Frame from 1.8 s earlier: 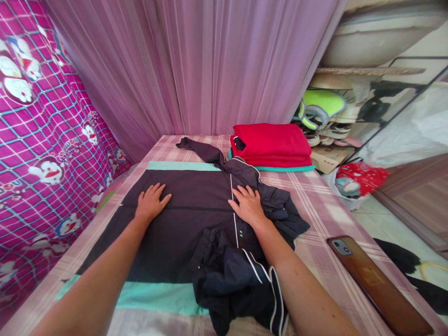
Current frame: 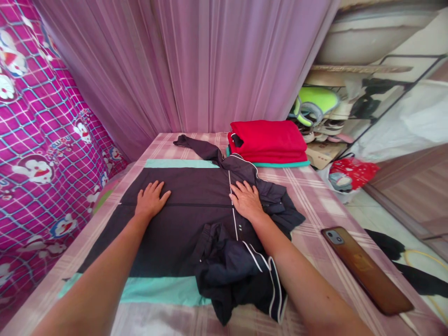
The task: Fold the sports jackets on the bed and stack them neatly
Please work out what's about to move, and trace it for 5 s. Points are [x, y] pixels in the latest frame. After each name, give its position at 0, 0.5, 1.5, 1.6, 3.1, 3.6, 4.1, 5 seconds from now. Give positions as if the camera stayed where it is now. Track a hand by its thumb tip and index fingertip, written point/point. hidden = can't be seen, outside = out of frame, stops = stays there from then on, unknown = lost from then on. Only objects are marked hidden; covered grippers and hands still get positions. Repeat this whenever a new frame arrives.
left hand: [168, 192]/[163, 183] [169, 191]/[163, 182] [164, 228]/[166, 213] [164, 228]/[166, 213] [165, 232]/[168, 215] [166, 233]/[168, 215] [165, 233]/[170, 216] [165, 233]/[171, 218]
right hand: [231, 194]/[230, 186] [252, 208]/[251, 196] [262, 213]/[262, 199] [262, 213]/[262, 199] [272, 214]/[267, 205] stops

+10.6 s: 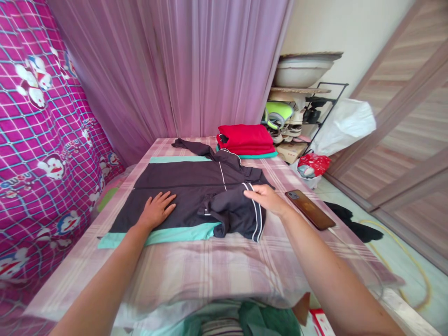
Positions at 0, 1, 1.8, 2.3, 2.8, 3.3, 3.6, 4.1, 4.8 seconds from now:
left hand: [173, 205]/[175, 196] [173, 204]/[175, 195] [173, 204]/[174, 195] [173, 203]/[174, 195] [173, 204]/[174, 195] [195, 204]/[195, 196] [199, 209]/[199, 198] [200, 211]/[200, 199] [188, 212]/[187, 199]

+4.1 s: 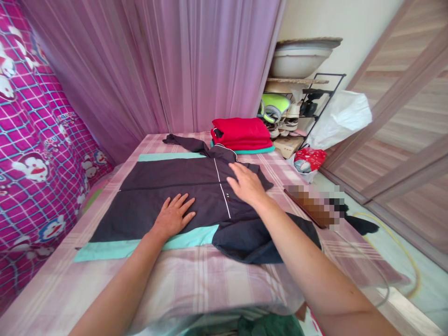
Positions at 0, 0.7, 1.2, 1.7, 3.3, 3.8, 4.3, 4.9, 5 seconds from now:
dark sports jacket with mint panels: [196, 192] [196, 192] [194, 195] [194, 195] [203, 184] [202, 184] [200, 184] [199, 181] [198, 179]
left hand: [194, 212]/[194, 199] [181, 214]/[179, 199] [117, 231]/[117, 221] [105, 250]/[112, 239] unknown
right hand: [230, 181]/[230, 169] [230, 198]/[231, 189] [269, 227]/[261, 219] [275, 215]/[269, 214] [255, 172]/[261, 179] [247, 164]/[245, 155] [225, 146]/[228, 131] [260, 188]/[258, 194] [260, 192]/[257, 197]

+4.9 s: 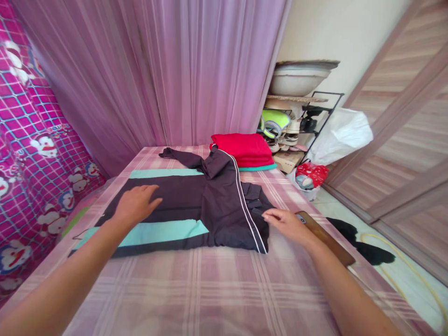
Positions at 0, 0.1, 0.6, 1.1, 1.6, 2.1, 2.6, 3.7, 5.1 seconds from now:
left hand: [160, 198]/[158, 188] [187, 186]/[183, 174] [204, 156]/[200, 151] [190, 176]/[182, 166] [196, 244]/[199, 227] [195, 244]/[201, 226] [129, 242]/[134, 225] [143, 242]/[147, 228] [203, 170]/[206, 171]
right hand: [264, 214]/[261, 220] [264, 219]/[260, 224] [268, 251]/[255, 232] [260, 226]/[263, 234] [264, 227]/[257, 215] [223, 226]/[221, 212] [224, 226]/[222, 213] [221, 227]/[216, 214] [253, 233]/[249, 228]

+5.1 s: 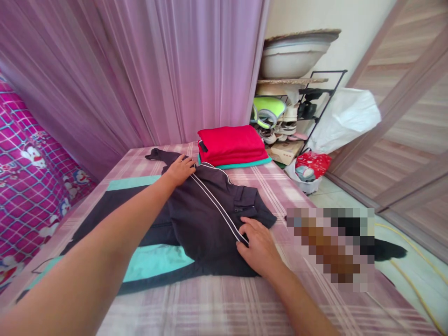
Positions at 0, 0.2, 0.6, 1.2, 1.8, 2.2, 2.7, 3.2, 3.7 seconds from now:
dark sports jacket with mint panels: [175, 222] [178, 224] [176, 226] [172, 232] [176, 227] [176, 228] [180, 224] [171, 228] [171, 228]
left hand: [189, 172]/[193, 173] [174, 171]/[175, 174] [100, 222]/[105, 224] [72, 286]/[100, 265] [163, 213]/[155, 218] [163, 227]/[154, 222] [167, 210]/[165, 208] [136, 242]/[141, 224] [121, 248]/[127, 230]
right hand: [243, 241]/[239, 236] [242, 240]/[239, 238] [243, 238]/[233, 235] [241, 239]/[229, 234] [212, 255]/[203, 250] [210, 257]/[203, 256] [214, 251]/[212, 248] [158, 239]/[162, 220] [201, 242]/[202, 223]

